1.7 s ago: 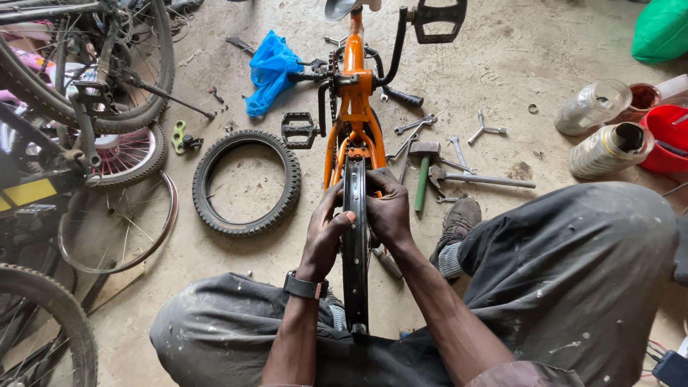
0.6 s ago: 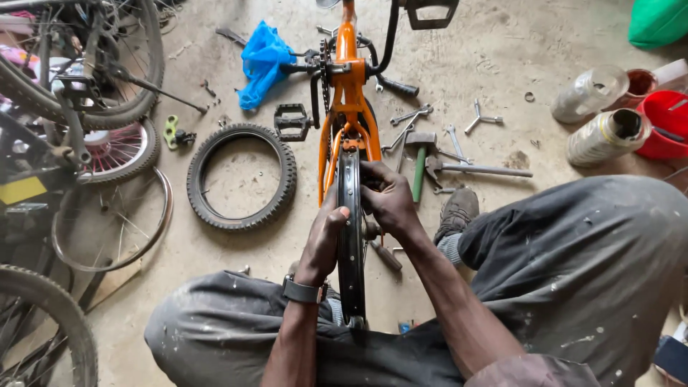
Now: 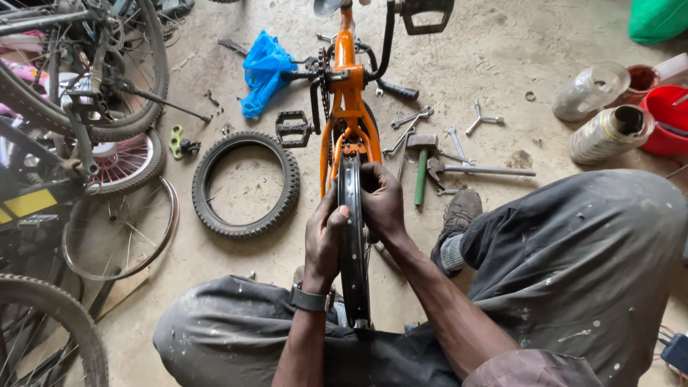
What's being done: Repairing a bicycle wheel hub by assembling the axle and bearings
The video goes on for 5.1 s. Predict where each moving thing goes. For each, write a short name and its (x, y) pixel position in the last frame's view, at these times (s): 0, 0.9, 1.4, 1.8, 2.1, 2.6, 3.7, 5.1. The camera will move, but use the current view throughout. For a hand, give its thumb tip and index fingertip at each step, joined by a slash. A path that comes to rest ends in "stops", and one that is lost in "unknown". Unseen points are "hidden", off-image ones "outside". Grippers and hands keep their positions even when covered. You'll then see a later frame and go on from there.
left hand: (347, 212)/(337, 181) (345, 211)/(337, 171) (345, 212)/(336, 182) (313, 176)/(327, 168) (330, 208)/(332, 191) (336, 204)/(340, 203) (335, 220)/(339, 203) (328, 235)/(335, 214)
right hand: (344, 183)/(353, 177) (341, 183)/(346, 168) (358, 177)/(360, 176) (403, 149)/(408, 157) (404, 148)/(409, 156) (404, 149)/(409, 157) (390, 160)/(397, 167) (385, 160)/(387, 173)

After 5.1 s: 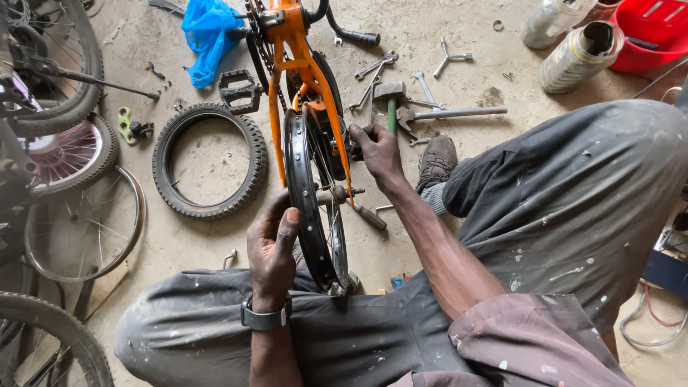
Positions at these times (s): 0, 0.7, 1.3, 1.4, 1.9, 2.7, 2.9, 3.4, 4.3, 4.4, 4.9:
black spoked bicycle wheel without tire: (316, 200) (313, 203) (315, 199) (316, 198) (317, 199) (318, 201) (317, 205) (319, 202) (329, 193) (328, 190) (338, 204)
left hand: (293, 212)/(299, 187) (267, 204)/(287, 192) (283, 208)/(294, 196) (282, 207)/(301, 211) (275, 204)/(284, 183) (310, 213)/(313, 208) (311, 227)/(314, 224) (329, 276)/(330, 265) (304, 221)/(291, 194) (303, 204)/(293, 181) (309, 245)/(312, 208)
right hand: (350, 119)/(355, 132) (350, 118)/(355, 132) (354, 127)/(358, 139) (353, 127)/(358, 139) (353, 126)/(358, 138) (347, 129)/(357, 141) (346, 134)/(371, 120) (350, 138)/(360, 143) (370, 168)/(365, 167) (369, 163)/(365, 164) (352, 132)/(353, 141)

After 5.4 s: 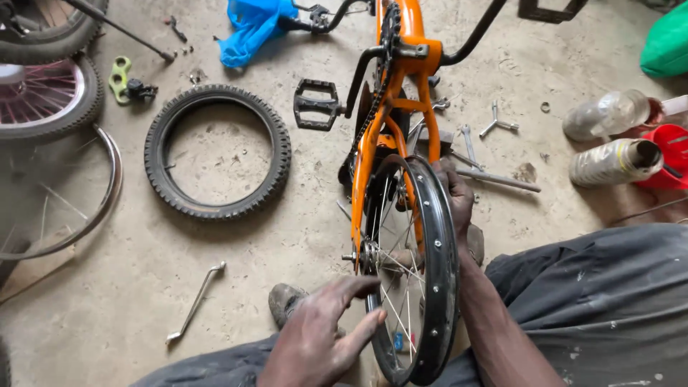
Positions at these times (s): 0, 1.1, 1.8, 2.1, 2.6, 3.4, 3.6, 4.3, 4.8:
black spoked bicycle wheel without tire: (411, 269) (414, 265) (422, 263) (412, 258) (412, 255) (418, 262) stops
left hand: (384, 315)/(379, 285) (421, 377)/(408, 330) (432, 289)/(422, 244) (399, 363)/(403, 323) (379, 312)/(375, 287) (348, 192)/(345, 186) (352, 174)/(355, 172) (376, 163)/(364, 165) (339, 183)/(333, 184)
right hand: (438, 171)/(428, 175) (437, 170)/(435, 166) (428, 164)/(427, 180) (428, 163)/(426, 178) (428, 159)/(424, 170) (439, 163)/(428, 175) (421, 179)/(415, 178) (408, 166)/(412, 164) (412, 166)/(408, 165)

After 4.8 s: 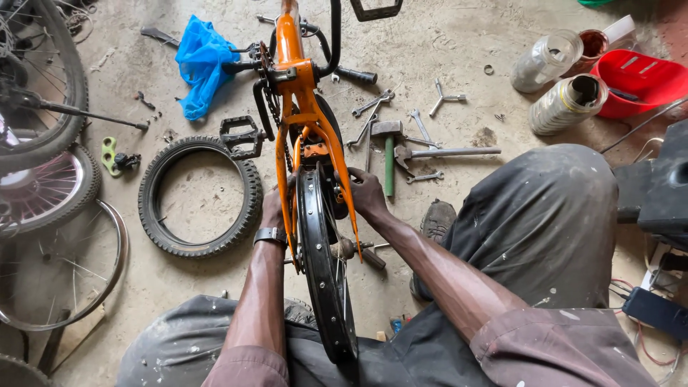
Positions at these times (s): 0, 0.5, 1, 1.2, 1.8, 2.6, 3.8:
left hand: (283, 204)/(286, 207) (267, 218)/(274, 221) (320, 167)/(324, 178) (310, 171)/(318, 181) (309, 190)/(319, 196) (306, 192)/(313, 201) (263, 197)/(274, 195)
right hand: (337, 173)/(343, 172) (335, 169)/(338, 181) (348, 170)/(342, 184) (336, 169)/(332, 186) (296, 178)/(300, 194) (297, 163)/(303, 176) (369, 180)/(362, 186)

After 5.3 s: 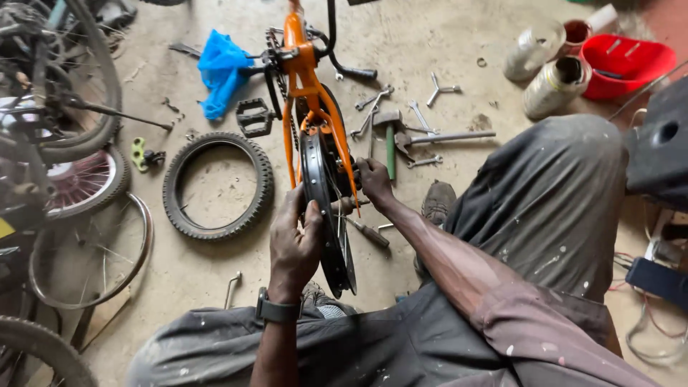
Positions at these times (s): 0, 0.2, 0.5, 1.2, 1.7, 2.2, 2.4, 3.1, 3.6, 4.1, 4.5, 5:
black spoked bicycle wheel without tire: (327, 212) (325, 207) (325, 204) (324, 206) (325, 205) (323, 204) (323, 205) (320, 206) (321, 202) (313, 206) stops
left hand: (312, 203)/(308, 181) (317, 228)/(313, 198) (324, 248)/(322, 217) (340, 296)/(330, 271) (321, 233)/(303, 197) (330, 269)/(331, 263) (332, 276)/(332, 268) (335, 296)/(332, 285) (315, 243)/(316, 236) (327, 300)/(324, 289) (318, 247)/(300, 214) (324, 277)/(328, 248)
right hand: (360, 157)/(353, 166) (356, 154)/(348, 166) (356, 156)/(349, 163) (354, 159)/(353, 180) (353, 166)/(352, 162) (351, 165)/(349, 168) (352, 165)/(350, 163) (351, 165)/(347, 178) (353, 164)/(347, 178) (349, 166)/(345, 165) (350, 165)/(345, 178) (353, 169)/(348, 181)

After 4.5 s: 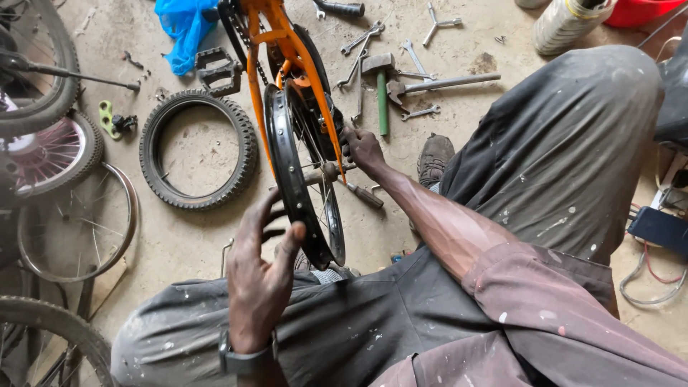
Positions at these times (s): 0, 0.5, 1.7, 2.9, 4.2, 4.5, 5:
left hand: (305, 230)/(285, 191) (318, 258)/(321, 225) (317, 243)/(307, 220) (305, 239)/(300, 218) (299, 239)/(292, 220) (267, 141)/(274, 136) (264, 150)/(268, 145)
right hand: (345, 128)/(341, 142) (349, 131)/(344, 145) (350, 132)/(346, 146) (349, 132)/(344, 147) (346, 132)/(343, 148) (339, 133)/(341, 143) (332, 133)/(334, 140)

